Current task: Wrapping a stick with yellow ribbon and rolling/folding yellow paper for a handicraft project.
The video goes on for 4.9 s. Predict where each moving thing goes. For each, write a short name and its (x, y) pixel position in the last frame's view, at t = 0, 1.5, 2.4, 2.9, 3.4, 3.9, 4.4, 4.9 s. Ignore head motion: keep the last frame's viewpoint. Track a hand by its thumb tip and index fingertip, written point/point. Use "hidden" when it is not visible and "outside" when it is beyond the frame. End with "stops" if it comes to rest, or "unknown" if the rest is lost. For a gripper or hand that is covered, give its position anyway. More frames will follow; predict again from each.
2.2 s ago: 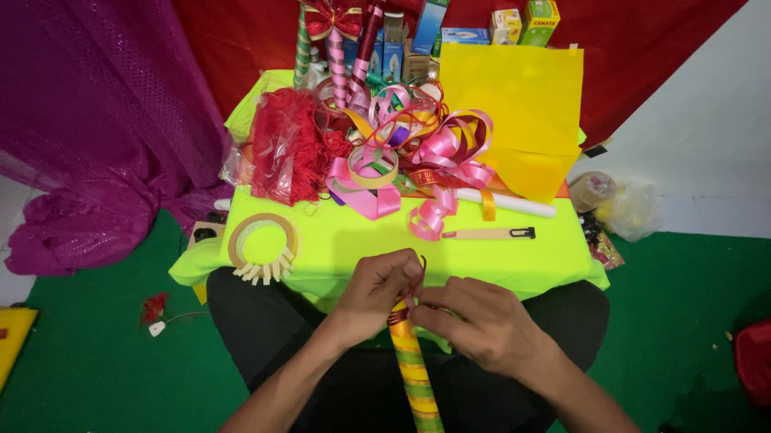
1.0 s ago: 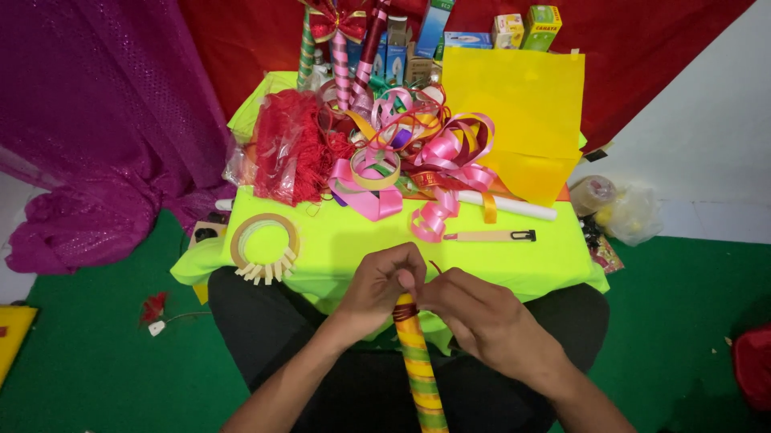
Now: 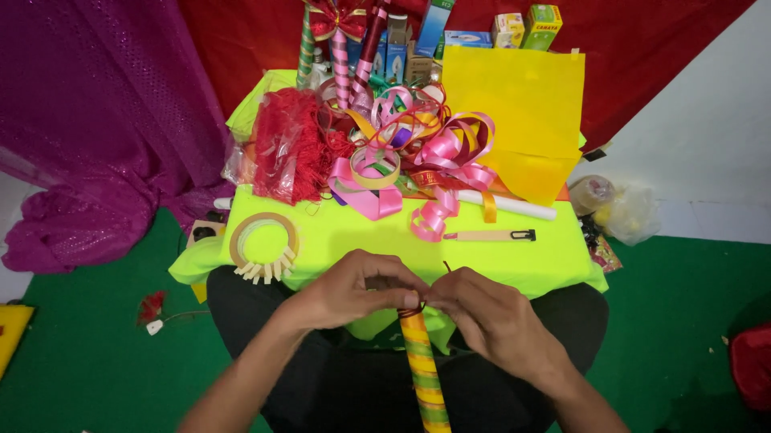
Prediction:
yellow stick with green spiral stripes: (424, 373) (487, 233) (554, 257) (553, 332) (516, 315) (522, 252) (526, 244) (536, 321)
thin dark red ribbon: (412, 309) (402, 238) (417, 252) (421, 275) (426, 271) (405, 244) (408, 246) (404, 261)
left hand: (411, 301)/(423, 296) (401, 244)/(400, 232) (408, 255)/(414, 243) (413, 279)/(423, 265) (419, 280)/(425, 265) (401, 257)/(401, 239) (400, 253)/(407, 236) (397, 267)/(408, 250)
right hand: (443, 309)/(431, 300) (418, 272)/(419, 262) (433, 278)/(428, 270) (451, 277)/(445, 276) (449, 255)/(447, 257) (420, 258)/(426, 260) (423, 288)/(421, 285) (446, 262)/(439, 259)

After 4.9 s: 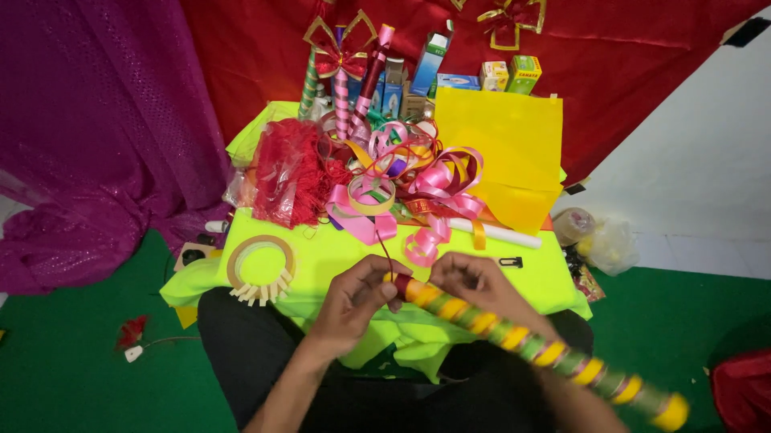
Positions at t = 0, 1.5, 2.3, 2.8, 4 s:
yellow stick with green spiral stripes: (528, 344) (435, 292) (424, 286) stops
thin dark red ribbon: (401, 285) (382, 231) stops
left hand: (395, 290)/(406, 275) (378, 234)/(388, 220) (373, 234)/(380, 231) (376, 231)/(382, 225) (385, 235)/(381, 228)
right hand: (440, 287)/(434, 284) (385, 225)/(386, 223) (386, 229)/(384, 227) (382, 230)/(382, 223) (387, 226)/(384, 231)

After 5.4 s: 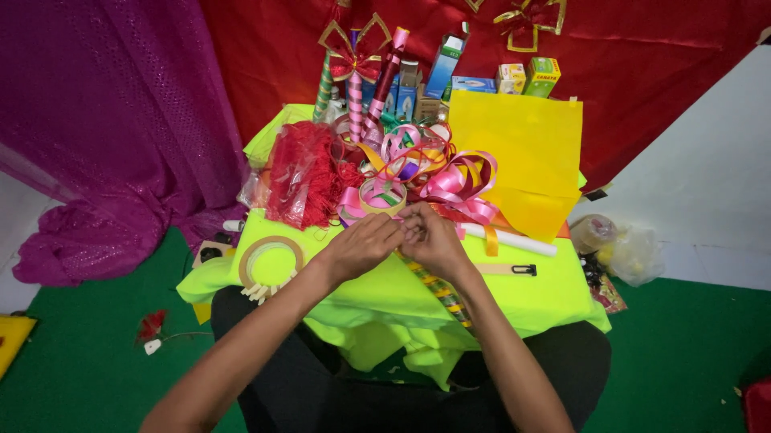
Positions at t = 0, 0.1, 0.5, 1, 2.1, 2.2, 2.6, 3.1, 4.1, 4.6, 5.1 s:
yellow stick with green spiral stripes: (434, 285) (434, 284) (432, 285) (433, 286) (424, 281) (422, 279) (387, 254) (389, 255) hidden hidden (434, 296)
thin dark red ribbon: (398, 244) (397, 244) (390, 240) (391, 239) (385, 242) (385, 242) (381, 247) stops
left hand: (397, 234)/(399, 233) (398, 235)/(401, 233) (388, 233)/(384, 231) (388, 230)/(390, 229) (387, 226)/(384, 222) (386, 224)/(383, 221) (378, 230)/(375, 227) (377, 232)/(375, 230) stops
right hand: (400, 247)/(403, 216) (398, 248)/(400, 216) (398, 247)/(405, 232) (395, 243)/(406, 230) (399, 241)/(397, 240) (395, 240)/(396, 235) (385, 242)/(391, 240) (393, 249)/(394, 241) (385, 248)/(392, 246) (388, 247)/(393, 243) (390, 255)/(391, 249)

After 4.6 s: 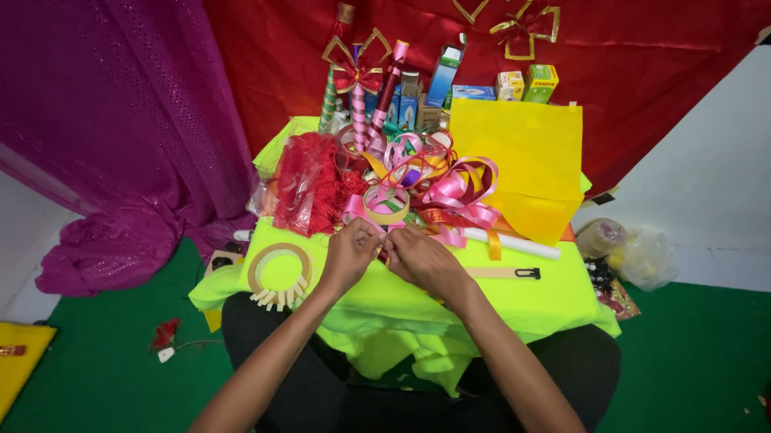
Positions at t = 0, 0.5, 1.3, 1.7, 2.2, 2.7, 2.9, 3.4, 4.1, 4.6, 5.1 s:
yellow stick with green spiral stripes: hidden (438, 300) (435, 299) (424, 289) (411, 277) (398, 265) (397, 265) (398, 268) (427, 289) stops
left hand: (378, 239)/(378, 239) (382, 237)/(378, 241) (382, 240)/(377, 245) (380, 241)/(376, 246) (380, 240)/(377, 246) (377, 243)/(374, 246) (379, 242)/(374, 246) (380, 243)/(375, 247) (380, 244)/(376, 249) (378, 243)/(374, 249) (377, 239)/(367, 251)
right hand: (392, 252)/(397, 249) (393, 260)/(395, 254) (391, 263)/(392, 256) (387, 260)/(392, 257) (389, 254)/(396, 249) (385, 268)/(394, 250) (388, 263)/(393, 251) (387, 278)/(392, 253) (391, 249)/(394, 249) (389, 259)/(390, 259) (392, 258)/(393, 257)

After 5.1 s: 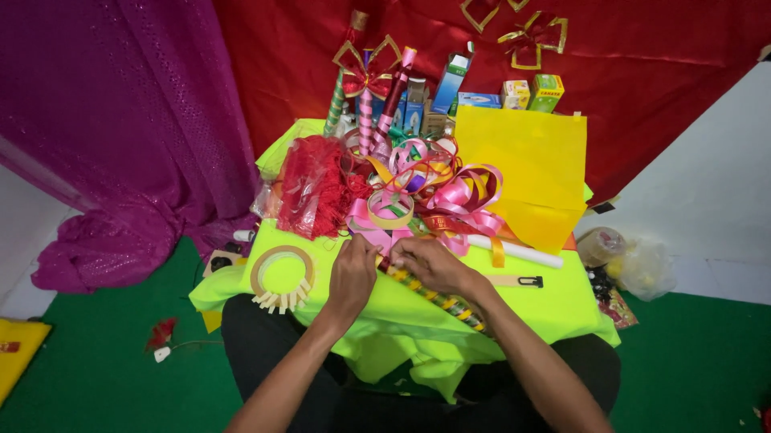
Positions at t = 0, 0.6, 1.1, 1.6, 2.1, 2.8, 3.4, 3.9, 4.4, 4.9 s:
yellow stick with green spiral stripes: (432, 296) (475, 268) (463, 263) (489, 257) (477, 264) (441, 266) stops
thin dark red ribbon: (384, 263) (391, 261) (385, 265) (391, 266) (382, 264) (371, 265) stops
left hand: (382, 244)/(371, 256) (380, 247)/(376, 255) (376, 251)/(372, 260) (379, 251)/(371, 259) (371, 250)/(361, 256) (360, 248)/(361, 247) (360, 245)/(359, 245) (359, 242)/(355, 246) (370, 248)/(365, 255) (359, 265)/(363, 260)
right hand: (396, 263)/(397, 263) (391, 247)/(391, 248) (395, 270)/(391, 270) (404, 259)/(404, 259) (390, 261)/(385, 259) (379, 266)/(372, 267) (375, 273)/(370, 277) (368, 262)/(365, 263) (373, 266)/(371, 257) (377, 263)/(370, 259)

